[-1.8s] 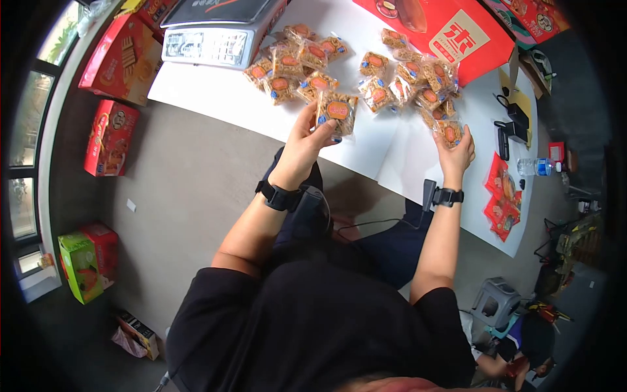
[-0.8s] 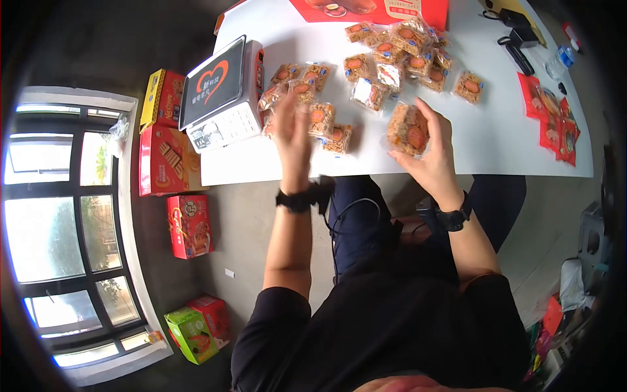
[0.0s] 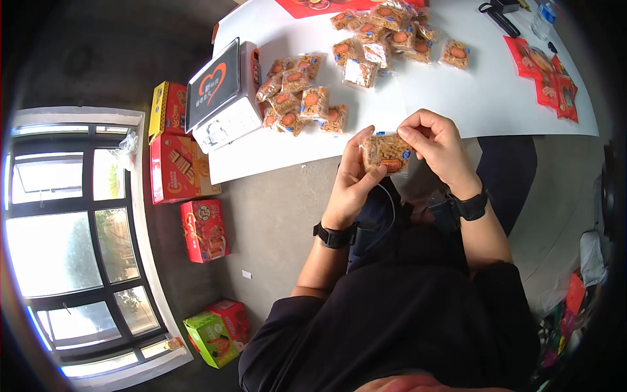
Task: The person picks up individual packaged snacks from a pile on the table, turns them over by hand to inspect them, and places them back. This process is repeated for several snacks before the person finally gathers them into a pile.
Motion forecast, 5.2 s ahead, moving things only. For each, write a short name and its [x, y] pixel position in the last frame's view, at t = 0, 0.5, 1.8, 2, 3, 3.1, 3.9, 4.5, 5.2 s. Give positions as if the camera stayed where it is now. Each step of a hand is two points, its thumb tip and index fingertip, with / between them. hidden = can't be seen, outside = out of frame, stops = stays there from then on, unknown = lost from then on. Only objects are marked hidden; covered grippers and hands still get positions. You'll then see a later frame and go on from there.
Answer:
clear-wrapped snack with orange label: [386, 153] [388, 180] [384, 164] [382, 174] [366, 154] [367, 154] [359, 155] [349, 158] [370, 144]
left hand: [384, 164]/[373, 131] [365, 156]/[372, 156] [356, 160]/[340, 134] [372, 162]/[373, 146] [333, 150]/[343, 146] [333, 152]/[343, 143] [329, 164]/[350, 136] [308, 159]/[346, 131] [342, 158]/[341, 135]
right hand: [402, 130]/[402, 135] [394, 149]/[399, 148] [404, 157]/[408, 157] [397, 161]/[403, 162] [388, 153]/[381, 146] [389, 153]/[380, 147] [374, 173]/[381, 154] [367, 184]/[377, 157] [392, 156]/[381, 137]

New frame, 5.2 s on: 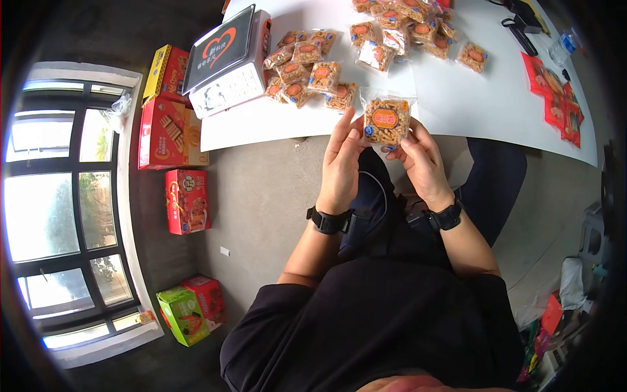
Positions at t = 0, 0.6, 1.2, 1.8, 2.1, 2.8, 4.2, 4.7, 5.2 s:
clear-wrapped snack with orange label: [386, 121] [392, 110] [352, 66] [296, 42] [297, 37] [305, 54] stops
clear-wrapped snack with orange label: [472, 57] [472, 57] [472, 57] [466, 58] [473, 70] [395, 114] [375, 114] [379, 113] [383, 138]
left hand: [353, 132]/[353, 109] [367, 117]/[369, 101] [346, 68]/[330, 53] [293, 38]/[283, 34] [294, 35]/[281, 31] [396, 127]/[397, 99] [343, 110]/[358, 102] [349, 116]/[362, 103] [379, 126]/[389, 117]
right hand: [405, 138]/[395, 118] [411, 116]/[397, 104] [418, 76]/[420, 60] [458, 68]/[471, 45] [463, 78]/[480, 54] [429, 97]/[430, 77] [397, 130]/[402, 126] [406, 122]/[409, 124] [400, 126]/[401, 124]

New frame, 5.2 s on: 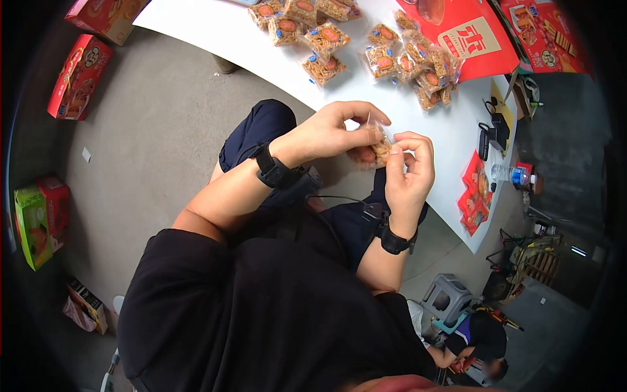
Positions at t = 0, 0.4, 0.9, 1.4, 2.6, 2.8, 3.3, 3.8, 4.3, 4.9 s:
clear-wrapped snack with orange label: [370, 146] [363, 159] [368, 150] [368, 129] [379, 133] [379, 131] [377, 133] [374, 132] [371, 131] [374, 106]
left hand: [380, 136]/[385, 131] [377, 132]/[383, 138] [365, 115]/[378, 124] [349, 94]/[368, 101] [364, 117]/[374, 104] [363, 115]/[373, 105] [355, 96]/[372, 100] [357, 107]/[368, 83] [357, 100]/[361, 82] [368, 118]/[371, 96]
right hand: [393, 148]/[397, 148] [397, 142]/[395, 143] [405, 137]/[401, 129] [374, 148]/[380, 130] [392, 154]/[398, 134] [404, 153]/[400, 133] [383, 154]/[397, 136] [374, 154]/[404, 131] [372, 149]/[380, 132] [383, 126]/[374, 119]

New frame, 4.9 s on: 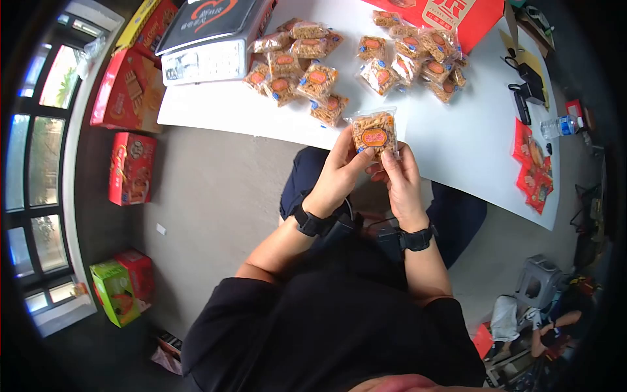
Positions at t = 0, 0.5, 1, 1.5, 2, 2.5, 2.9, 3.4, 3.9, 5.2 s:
clear-wrapped snack with orange label: [374, 134] [298, 50] [295, 35] [293, 40] stops
clear-wrapped snack with orange label: [378, 76] [378, 76] [380, 78] [387, 107] [382, 169] [388, 197] [389, 207] [367, 166] [370, 177] [381, 209]
left hand: [371, 149]/[369, 124] [299, 58]/[292, 44] [294, 50]/[279, 36] [351, 111]/[337, 85] [380, 174]/[375, 138] [384, 195]/[387, 171] [374, 177]/[381, 179] [336, 148]/[349, 141] [345, 156]/[361, 146] [372, 181]/[374, 190]
right hand: [390, 151]/[382, 145] [398, 101]/[409, 95] [382, 89]/[397, 88] [393, 124]/[397, 116] [415, 173]/[413, 154] [420, 182]/[420, 187] [423, 185]/[419, 189] [398, 183]/[391, 174] [381, 208]/[406, 170] [415, 191]/[407, 190]

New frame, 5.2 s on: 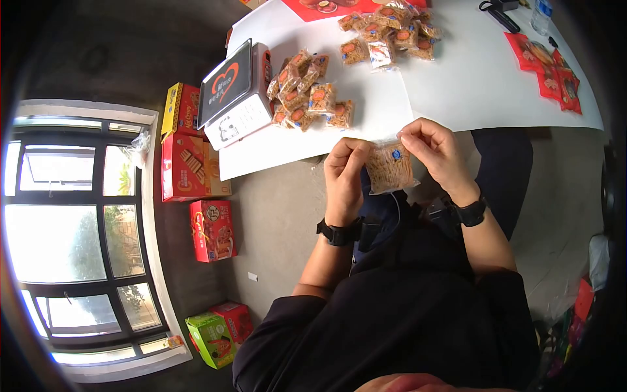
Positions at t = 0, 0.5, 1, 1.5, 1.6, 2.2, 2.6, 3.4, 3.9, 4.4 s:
clear-wrapped snack with orange label: [389, 168] [399, 133] [362, 137] [373, 133] [370, 130] [339, 104] [277, 60] [279, 66] stops
clear-wrapped snack with orange label: [381, 54] [381, 54] [381, 54] [381, 54] [381, 54] [381, 54] [379, 53] [373, 76] [365, 128] [385, 162]
left hand: [363, 145]/[370, 152] [355, 140]/[384, 143] [344, 140]/[359, 125] [365, 139]/[370, 122] [374, 141]/[372, 122] [343, 110]/[329, 99] [274, 65]/[265, 66] [302, 71]/[294, 63] [348, 122]/[350, 118] [369, 145]/[369, 145]
right hand: [404, 137]/[401, 140] [428, 117]/[426, 124] [388, 164]/[393, 155] [391, 148]/[394, 130] [391, 148]/[392, 130] [388, 100]/[393, 82] [387, 65]/[400, 57] [386, 85]/[390, 84] [381, 141]/[381, 130] [394, 137]/[392, 139]

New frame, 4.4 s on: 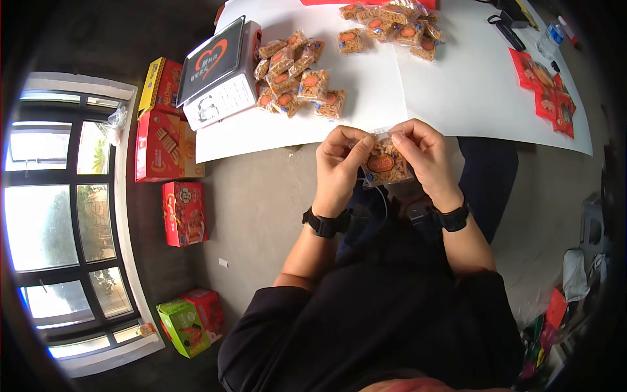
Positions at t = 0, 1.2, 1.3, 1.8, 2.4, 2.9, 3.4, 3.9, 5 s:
clear-wrapped snack with orange label: [384, 162] [422, 130] [424, 130] [387, 137] [372, 136] [391, 127] [377, 151] [383, 159] [402, 144]
left hand: [368, 141]/[368, 141] [403, 147]/[407, 144] [406, 148]/[411, 146] [354, 122]/[386, 111] [337, 122]/[362, 99] [358, 126]/[367, 107] [353, 127]/[362, 126] [367, 129]/[376, 127] [152, 182]/[145, 169]
right hand: [395, 136]/[392, 138] [454, 119]/[452, 115] [450, 117]/[451, 111] [409, 157]/[416, 152] [392, 163]/[391, 156] [423, 139]/[423, 131] [413, 137]/[415, 114] [400, 126]/[401, 131] [423, 115]/[418, 117]

